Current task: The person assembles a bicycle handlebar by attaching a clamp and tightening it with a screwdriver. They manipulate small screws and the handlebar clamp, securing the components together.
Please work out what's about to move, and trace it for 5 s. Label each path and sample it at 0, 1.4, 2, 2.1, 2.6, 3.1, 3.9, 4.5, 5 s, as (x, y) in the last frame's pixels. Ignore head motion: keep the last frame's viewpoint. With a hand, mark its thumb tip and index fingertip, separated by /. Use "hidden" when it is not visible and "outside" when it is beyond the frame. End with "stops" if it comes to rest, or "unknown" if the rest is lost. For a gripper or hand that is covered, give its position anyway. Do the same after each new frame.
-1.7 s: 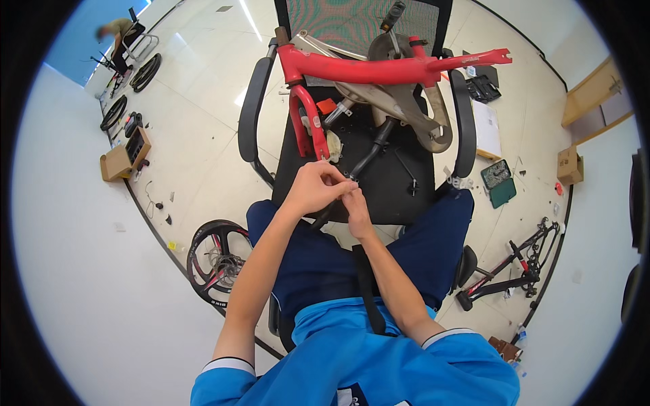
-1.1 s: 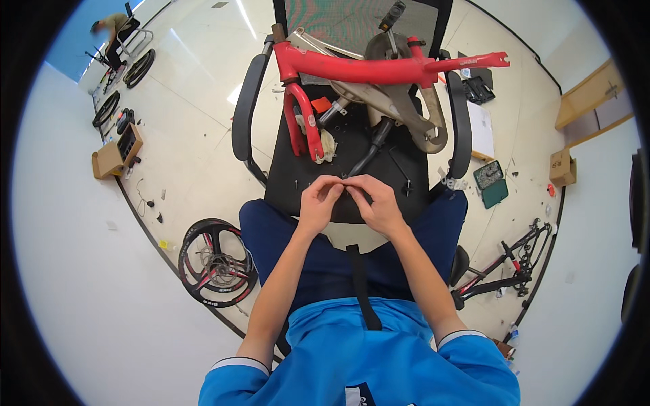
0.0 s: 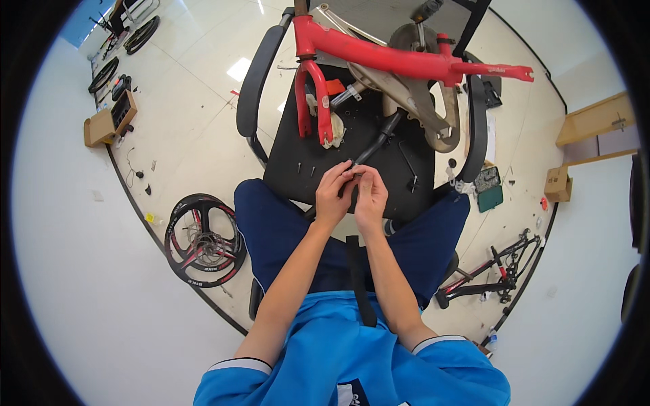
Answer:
black handlebar with stem clamp: (353, 167) (359, 158) (348, 161) (344, 160) (362, 165) (369, 170) (373, 174) (371, 181) (367, 176)
L-shaped hex key: hidden hidden (355, 166) (361, 178) (374, 180) (373, 184) (377, 186) (373, 199) (375, 190)
left hand: (352, 181)/(350, 173) (351, 178)/(349, 172) (341, 176)/(339, 161) (336, 175)/(328, 158) (357, 181)/(352, 161) (366, 188)/(360, 168) (372, 192)/(365, 168) (369, 196)/(360, 172) (364, 190)/(359, 167)
right hand: (367, 173)/(351, 172) (353, 156)/(340, 159) (368, 167)/(357, 161) (364, 177)/(359, 173) (374, 181)/(373, 179) (374, 184)/(374, 182) (379, 188)/(379, 190) (374, 199)/(367, 204) (374, 211)/(386, 204)

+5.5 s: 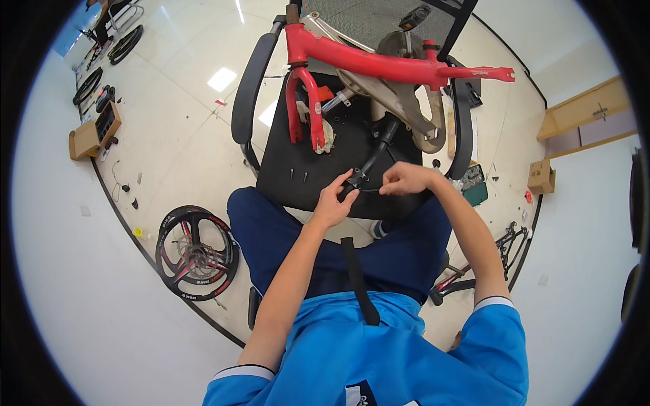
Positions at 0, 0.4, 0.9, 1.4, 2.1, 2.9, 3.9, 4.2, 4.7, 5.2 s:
L-shaped hex key: (371, 191) (359, 167) (325, 207) (370, 193) (361, 197) (382, 184) (364, 193) (362, 193) (355, 197) (355, 199)
left hand: (357, 192)/(352, 171) (358, 189)/(351, 172) (347, 181)/(348, 175) (355, 186)/(350, 174) (343, 181)/(340, 173) (351, 202)/(350, 191) (358, 198)/(358, 187) (356, 202)/(358, 190) (352, 199)/(352, 188) (356, 197)/(352, 192)
right hand: (380, 193)/(391, 194) (346, 149)/(357, 156) (329, 225)/(333, 219) (379, 199)/(383, 192) (364, 202)/(366, 200) (374, 185)/(378, 189) (360, 198)/(362, 190) stops

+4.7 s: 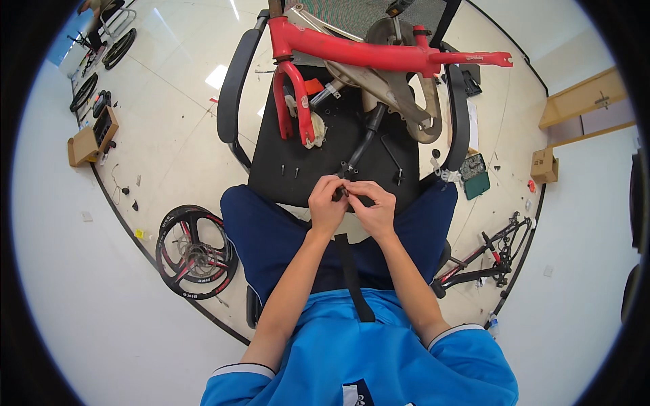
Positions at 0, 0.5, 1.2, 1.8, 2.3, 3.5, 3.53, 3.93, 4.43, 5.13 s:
L-shaped hex key: (347, 191) (347, 194) (357, 183) (355, 189) (354, 186) (355, 184) (355, 185) (387, 177) (381, 176) (380, 182)
right hand: (350, 195)/(349, 187) (349, 194)/(349, 183) (353, 187)/(354, 179) (354, 195)/(353, 186) (352, 191)/(352, 183) (352, 187)/(348, 174) (353, 187)/(348, 174) (376, 178)/(373, 170) (369, 180)/(366, 174) (367, 185)/(364, 181)

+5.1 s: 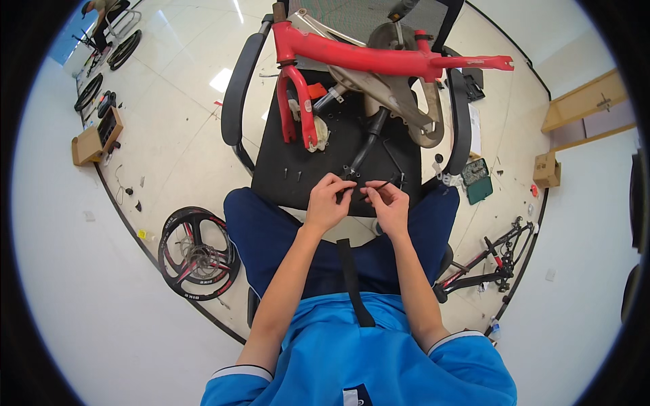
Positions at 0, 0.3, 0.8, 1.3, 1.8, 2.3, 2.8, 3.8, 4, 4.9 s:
L-shaped hex key: (382, 186) (380, 186) (377, 190) (375, 191) (376, 191) (376, 191) (363, 193) (361, 195) (358, 198) (353, 205)
small clamp screw: hidden hidden hidden hidden (345, 178) (303, 168) (297, 174) stops
left hand: (353, 192)/(350, 186) (352, 190)/(350, 185) (353, 190)/(351, 184) (351, 186)/(351, 180) (339, 177)/(334, 176) (312, 170)/(305, 165) (348, 187)/(344, 173) (348, 188)/(350, 179) stops
right hand: (369, 189)/(366, 185) (367, 190)/(363, 185) (366, 193)/(363, 190) (364, 193)/(361, 189) (364, 194)/(360, 191) (363, 194)/(360, 190) (362, 192)/(351, 194) (359, 197)/(359, 206) (357, 198)/(355, 210) (357, 196)/(347, 210)

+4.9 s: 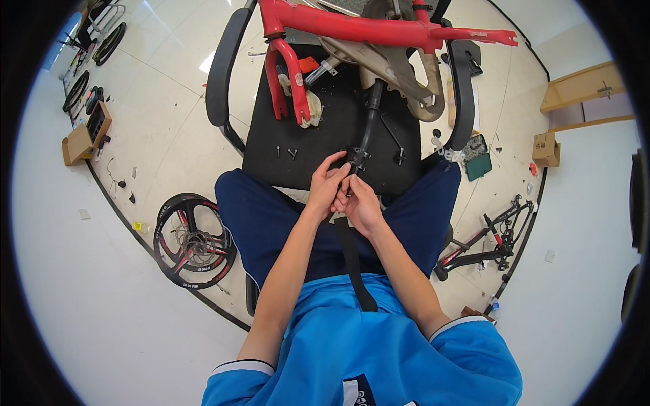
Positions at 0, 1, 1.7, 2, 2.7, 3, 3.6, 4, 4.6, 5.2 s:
L-shaped hex key: (350, 183) (366, 159) (362, 186) (360, 199) (367, 175) (352, 172) (353, 187) (372, 157) (361, 162) (369, 157)
right hand: (355, 173)/(345, 188) (376, 145)/(377, 141) (317, 207)/(315, 202) (363, 211)/(363, 200) (369, 185)/(371, 176) (351, 185)/(348, 165) (368, 198)/(361, 190) (376, 149)/(390, 134) (364, 186)/(361, 157) (379, 170)/(379, 149)

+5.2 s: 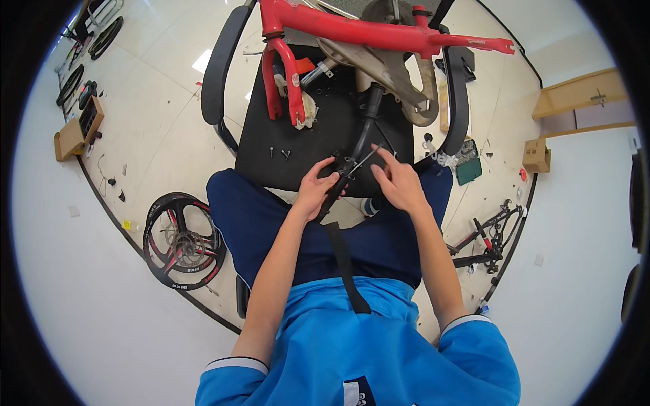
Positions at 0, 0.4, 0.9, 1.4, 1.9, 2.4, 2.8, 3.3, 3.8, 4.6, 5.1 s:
black handlebar with stem clamp: (348, 166) (349, 168) (348, 168) (350, 167) (349, 166) (360, 180) (345, 162) (351, 162) (348, 163) (351, 163) (354, 164)
L-shaped hex key: (364, 160) (349, 200) (343, 193) (316, 183) (324, 183) (359, 204) (360, 190) (345, 183) (352, 191) (350, 195) (362, 196)
left hand: (337, 174)/(334, 159) (337, 175)/(334, 160) (335, 175)/(333, 159) (336, 177)/(333, 160) (335, 179)/(332, 161) (346, 188)/(342, 175) (330, 169)/(329, 164) (349, 179)/(339, 170) (343, 181)/(337, 167) (343, 178)/(341, 165) (344, 182)/(346, 166)
right hand: (373, 173)/(374, 153) (346, 206)/(347, 195) (346, 197)/(345, 188) (352, 191)/(351, 185) (337, 188)/(340, 191) (366, 219)/(368, 238) (366, 209)/(367, 230) (349, 198)/(354, 219) (354, 202)/(359, 223) (356, 191)/(352, 205) (360, 181)/(349, 188)

